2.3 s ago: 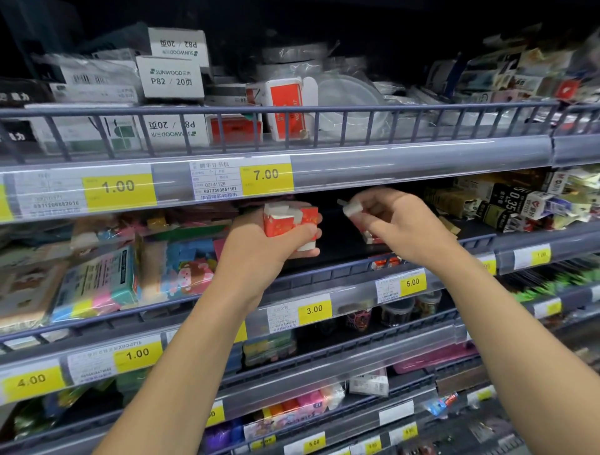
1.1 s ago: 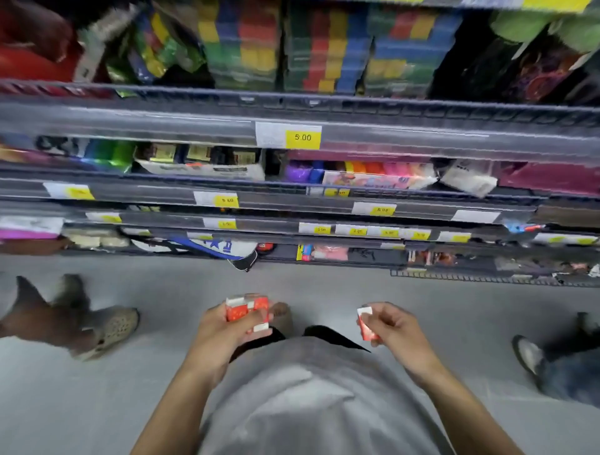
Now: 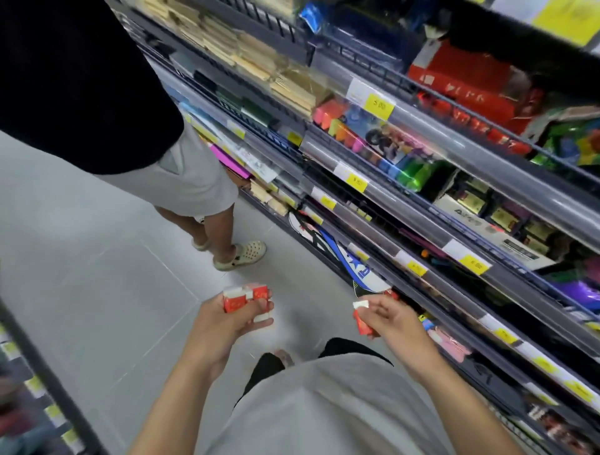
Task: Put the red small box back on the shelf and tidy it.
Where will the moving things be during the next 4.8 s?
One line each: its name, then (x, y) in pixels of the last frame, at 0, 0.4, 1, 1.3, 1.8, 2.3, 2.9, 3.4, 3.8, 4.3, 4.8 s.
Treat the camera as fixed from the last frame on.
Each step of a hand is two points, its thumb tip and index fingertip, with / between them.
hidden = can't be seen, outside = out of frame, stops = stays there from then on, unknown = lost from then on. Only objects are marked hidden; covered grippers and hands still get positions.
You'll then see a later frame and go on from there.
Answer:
small red and white eraser box: (363, 319) (359, 238) (422, 75) outside outside hidden hidden hidden hidden hidden hidden
small red and white eraser box: (261, 299) (261, 225) outside outside outside outside outside outside outside outside outside
small red and white eraser box: (234, 301) (235, 224) outside outside outside outside outside outside outside outside outside
left hand: (262, 304)/(262, 292) (260, 229)/(260, 219) (345, 4)/outside outside outside outside outside outside outside outside outside
right hand: (359, 312)/(355, 308) (355, 231)/(351, 226) (403, 85)/(415, 55) outside outside outside outside outside outside outside outside

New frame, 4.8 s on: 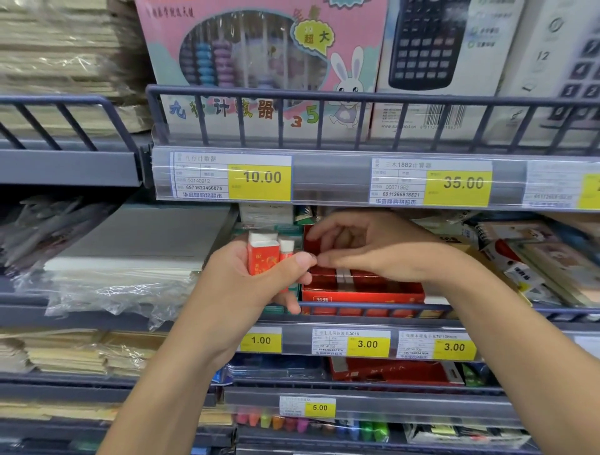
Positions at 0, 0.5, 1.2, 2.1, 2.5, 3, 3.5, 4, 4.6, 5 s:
small red and white eraser box: (287, 250) (311, 253) (339, 261) (328, 287) hidden hidden hidden hidden hidden hidden
small red and white eraser box: (263, 257) (283, 260) (256, 243) (260, 242) (290, 270) (318, 265) (374, 278) (380, 288) hidden hidden
small red and white eraser box: hidden hidden hidden hidden (280, 242) (272, 239) (266, 237) stops
left hand: (305, 259)/(304, 260) (325, 264)/(325, 252) (294, 244)/(294, 250) (284, 249)/(282, 263) (311, 243)/(315, 274) (311, 217)/(329, 276) (289, 218)/(292, 266) (286, 220)/(292, 275) (287, 222)/(291, 272) (290, 227)/(292, 278)
right hand: (315, 261)/(309, 245) (318, 250)/(314, 247) (343, 244)/(348, 249) (321, 290)/(326, 284) (320, 249)/(310, 229) (332, 256)/(326, 240) (368, 267)/(380, 271) (367, 276)/(385, 282) (352, 282)/(375, 271) (351, 278)/(368, 267)

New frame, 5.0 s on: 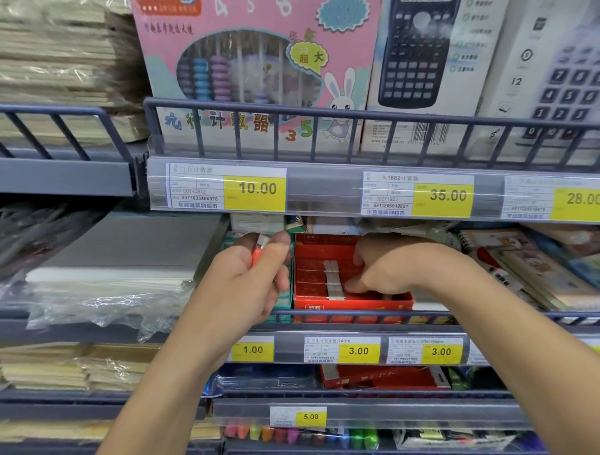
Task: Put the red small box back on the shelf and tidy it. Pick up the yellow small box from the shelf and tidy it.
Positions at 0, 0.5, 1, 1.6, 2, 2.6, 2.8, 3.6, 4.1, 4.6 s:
small red and white eraser box: (259, 250) (307, 258) (323, 254) (311, 254) (306, 270) hidden hidden hidden hidden hidden
left hand: (283, 236)/(285, 287) (309, 263)/(310, 253) (327, 302)/(319, 288) (328, 311)/(320, 301) (283, 300)/(292, 284) outside outside outside outside outside
right hand: (342, 285)/(358, 275) (318, 250)/(316, 251) (326, 260)/(321, 243) (319, 261)/(314, 253) (339, 276)/(332, 263) outside outside outside outside outside

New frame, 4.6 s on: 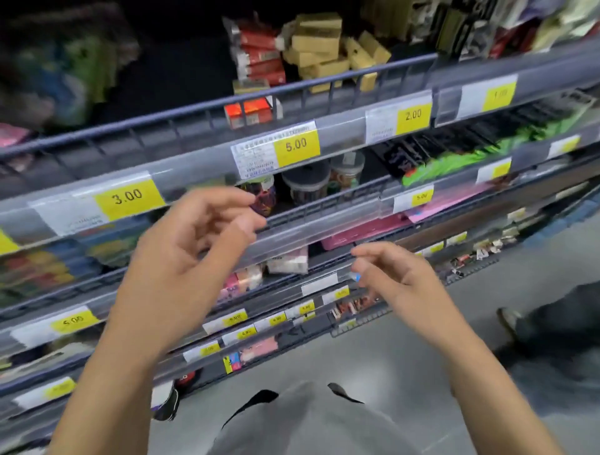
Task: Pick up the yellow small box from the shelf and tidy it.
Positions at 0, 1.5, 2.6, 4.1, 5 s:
small red and white eraser box: (258, 39) (214, 2) (123, 14) (96, 20) (78, 12)
small red and white eraser box: (262, 69) (262, 69) (258, 58) (137, 36) (124, 30)
small red and white eraser box: hidden hidden hidden (235, 25) (204, 62)
left hand: (248, 219)/(254, 198) (192, 60)/(163, 35) (177, 22)/(152, 1) (154, 41)/(138, 29) (147, 38)/(126, 21)
right hand: (359, 266)/(352, 257) (218, 27)/outside (273, 64)/(238, 65) (197, 49)/(210, 6) (218, 69)/(188, 59)

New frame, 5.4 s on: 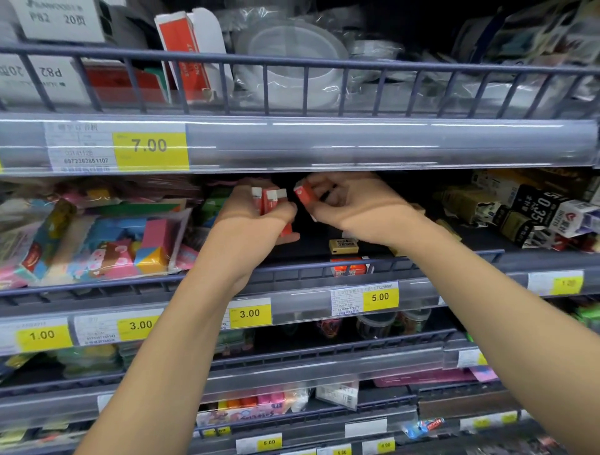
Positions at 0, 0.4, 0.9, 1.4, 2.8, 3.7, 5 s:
small red and white eraser box: (258, 200) (268, 204) (256, 205) (256, 208) (212, 213) outside hidden
small red and white eraser box: (273, 201) (285, 205) (264, 210) (264, 214) (223, 216) outside outside
small red and white eraser box: (306, 194) (300, 209) (275, 212) (276, 216) (238, 216) outside outside
small red and white eraser box: hidden hidden hidden hidden (253, 221) outside outside
small red and white eraser box: hidden hidden hidden hidden (293, 199) outside outside
left hand: (288, 204)/(280, 194) (306, 216)/(297, 190) (286, 225)/(284, 212) (283, 228)/(281, 215) (252, 229)/(246, 212) outside outside
right hand: (299, 196)/(296, 188) (312, 222)/(297, 207) (329, 218)/(335, 183) (317, 206)/(343, 224) (285, 210)/(278, 193) outside outside

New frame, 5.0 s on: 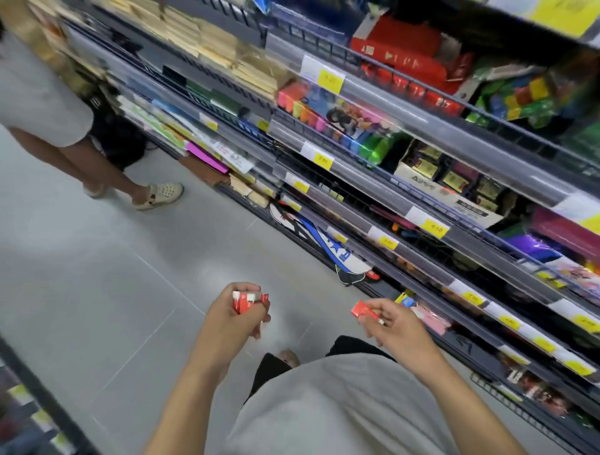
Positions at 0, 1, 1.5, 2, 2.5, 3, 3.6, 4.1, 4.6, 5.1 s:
small red and white eraser box: (236, 301) (212, 82) outside outside outside outside outside outside outside outside
small red and white eraser box: (243, 303) (218, 85) outside outside outside outside outside outside outside outside
small red and white eraser box: (250, 301) (226, 86) outside outside outside outside outside outside outside outside
small red and white eraser box: (264, 303) (239, 94) outside outside outside outside outside outside outside hidden
small red and white eraser box: (367, 313) (299, 85) outside outside outside outside hidden hidden hidden hidden
left hand: (266, 301)/(260, 293) (239, 95)/(238, 79) outside outside outside outside outside outside outside outside
right hand: (359, 316)/(355, 306) (293, 90)/(294, 71) outside outside outside outside outside outside outside outside

